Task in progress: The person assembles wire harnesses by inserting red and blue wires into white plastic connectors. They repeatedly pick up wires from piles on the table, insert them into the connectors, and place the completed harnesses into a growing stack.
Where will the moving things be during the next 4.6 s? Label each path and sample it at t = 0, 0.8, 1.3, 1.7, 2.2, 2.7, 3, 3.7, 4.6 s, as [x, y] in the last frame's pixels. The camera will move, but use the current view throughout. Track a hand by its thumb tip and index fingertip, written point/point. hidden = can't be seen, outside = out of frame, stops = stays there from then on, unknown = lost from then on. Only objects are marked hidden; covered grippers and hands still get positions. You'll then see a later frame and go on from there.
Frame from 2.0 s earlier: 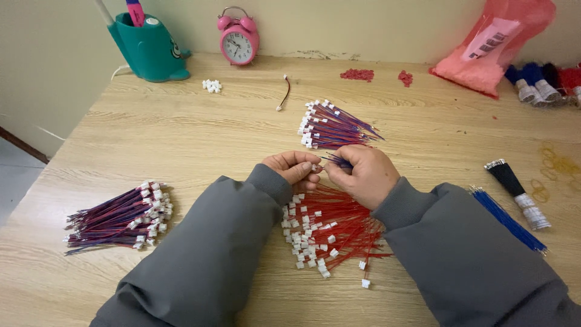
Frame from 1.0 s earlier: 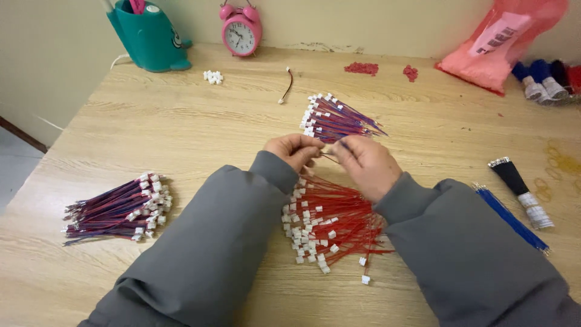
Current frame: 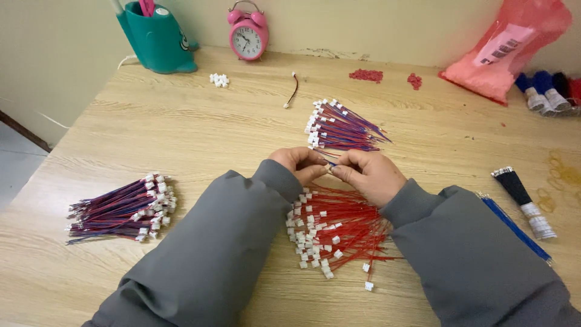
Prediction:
small bunch of blue wires: [334, 164] [342, 157] [348, 161] stops
left hand: [326, 172]/[327, 164] [322, 161]/[325, 157] stops

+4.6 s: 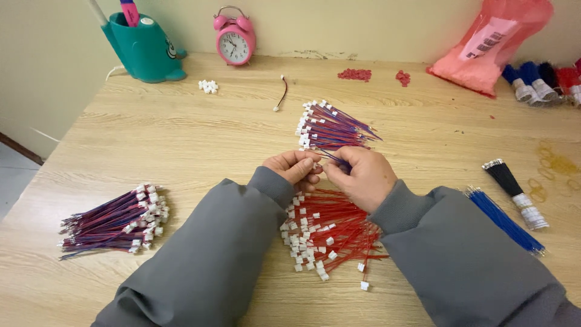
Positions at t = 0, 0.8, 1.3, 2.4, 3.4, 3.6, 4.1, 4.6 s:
small bunch of blue wires: [337, 161] [342, 146] [320, 169] [320, 165] [333, 161] stops
left hand: [312, 161]/[318, 158] [309, 161]/[312, 155] [300, 183]/[301, 177] [315, 168]/[315, 167] [310, 161]/[314, 160] stops
right hand: [326, 168]/[331, 168] [337, 148]/[337, 150] [323, 176]/[324, 176] [325, 171]/[324, 167] [329, 169]/[328, 169] stops

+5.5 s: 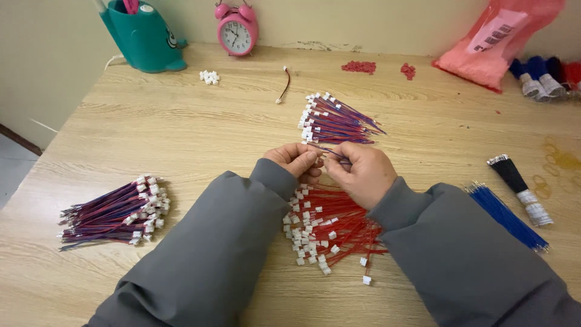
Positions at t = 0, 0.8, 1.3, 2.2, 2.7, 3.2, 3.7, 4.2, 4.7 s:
small bunch of blue wires: [337, 155] [330, 146] [324, 167] [333, 160] [337, 162] [337, 162] [339, 164] hidden hidden
red wire with white connector: [320, 159] [310, 148] [316, 147] [316, 147] [316, 147] [316, 147] hidden hidden hidden
red wire with white connector: hidden hidden [307, 178] [317, 161] [319, 161] [319, 161] [322, 162] [331, 158] [320, 153]
left hand: [314, 155]/[318, 153] [304, 156]/[307, 136] [303, 177]/[306, 170] [311, 159]/[317, 152] [313, 161]/[317, 154] [313, 158]/[318, 153] [318, 159]/[321, 155] [318, 169]/[324, 154] [347, 217]/[346, 208]
right hand: [328, 164]/[331, 164] [331, 151]/[329, 149] [325, 173]/[325, 170] [328, 162]/[327, 161] [329, 162]/[330, 162] [327, 163]/[329, 162] [328, 166]/[329, 162] [385, 193]/[381, 188] [557, 220]/[559, 217]

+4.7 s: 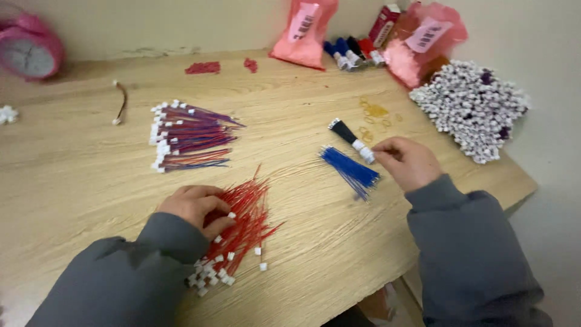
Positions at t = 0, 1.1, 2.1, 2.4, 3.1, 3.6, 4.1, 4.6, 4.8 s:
thicker bunch of blue wires: hidden [366, 113] [226, 157] [269, 223] [244, 164] [212, 160] [202, 156] [209, 153] [209, 153]
red wire with white connector: [263, 264] [263, 264] [263, 264] [263, 264] [219, 176] [191, 173] [187, 167] stops
left hand: [232, 217]/[230, 208] [233, 207]/[234, 200] [184, 173]/[186, 161] [197, 180]/[201, 172] [175, 164]/[195, 163] [189, 169]/[190, 163] stops
right hand: [375, 153]/[376, 149] [370, 120]/[369, 123] [226, 166]/[227, 163] [263, 238]/[252, 230] [233, 177]/[232, 170] [204, 174]/[203, 166] [197, 161]/[197, 164] [194, 165]/[196, 161] [192, 168]/[194, 163]

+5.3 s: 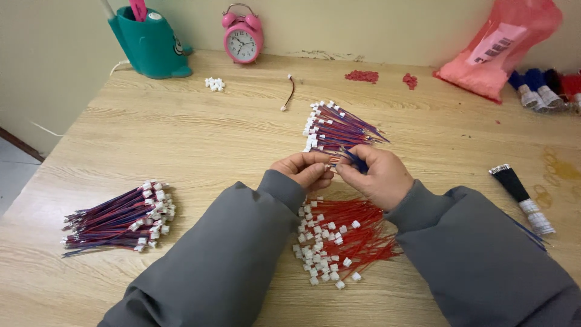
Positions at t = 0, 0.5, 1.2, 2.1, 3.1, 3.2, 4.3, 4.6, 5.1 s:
thicker bunch of blue wires: [356, 161] [354, 162] [351, 165] [336, 192] [344, 169] [344, 168] [354, 165] [354, 166] [350, 169]
right hand: [339, 169]/[341, 166] [339, 169]/[342, 166] [337, 172]/[340, 169] [331, 202]/[345, 198] [340, 173]/[339, 175] [341, 172]/[341, 175] [345, 170]/[342, 169] [344, 171]/[342, 170] [340, 171]/[342, 172]

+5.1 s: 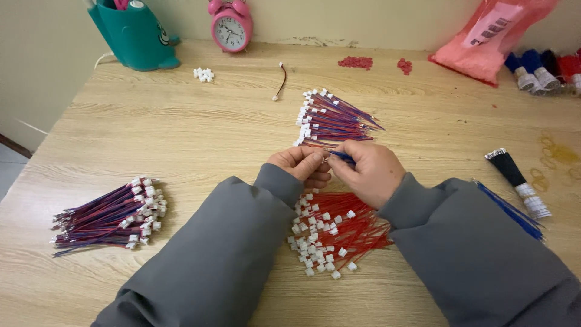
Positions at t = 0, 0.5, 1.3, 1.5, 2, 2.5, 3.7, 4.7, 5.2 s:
thicker bunch of blue wires: [344, 157] [365, 126] [342, 166] [342, 161] [341, 157] [342, 159] [349, 153] [346, 156] [344, 157]
red wire with white connector: [324, 159] [316, 152] [317, 148] hidden hidden hidden hidden hidden hidden
red wire with white connector: hidden hidden [324, 170] [327, 167] [327, 162] stops
left hand: [320, 155]/[326, 155] [308, 148]/[311, 145] [321, 162]/[324, 155] [325, 164]/[327, 159] [325, 159]/[326, 154] [322, 156]/[323, 154] stops
right hand: [333, 160]/[336, 161] [357, 127]/[355, 130] [336, 174]/[342, 170] [333, 168]/[337, 165] [334, 161]/[334, 163] [333, 164]/[332, 164] [338, 159]/[338, 159] [332, 159]/[337, 160] [331, 161]/[337, 164]

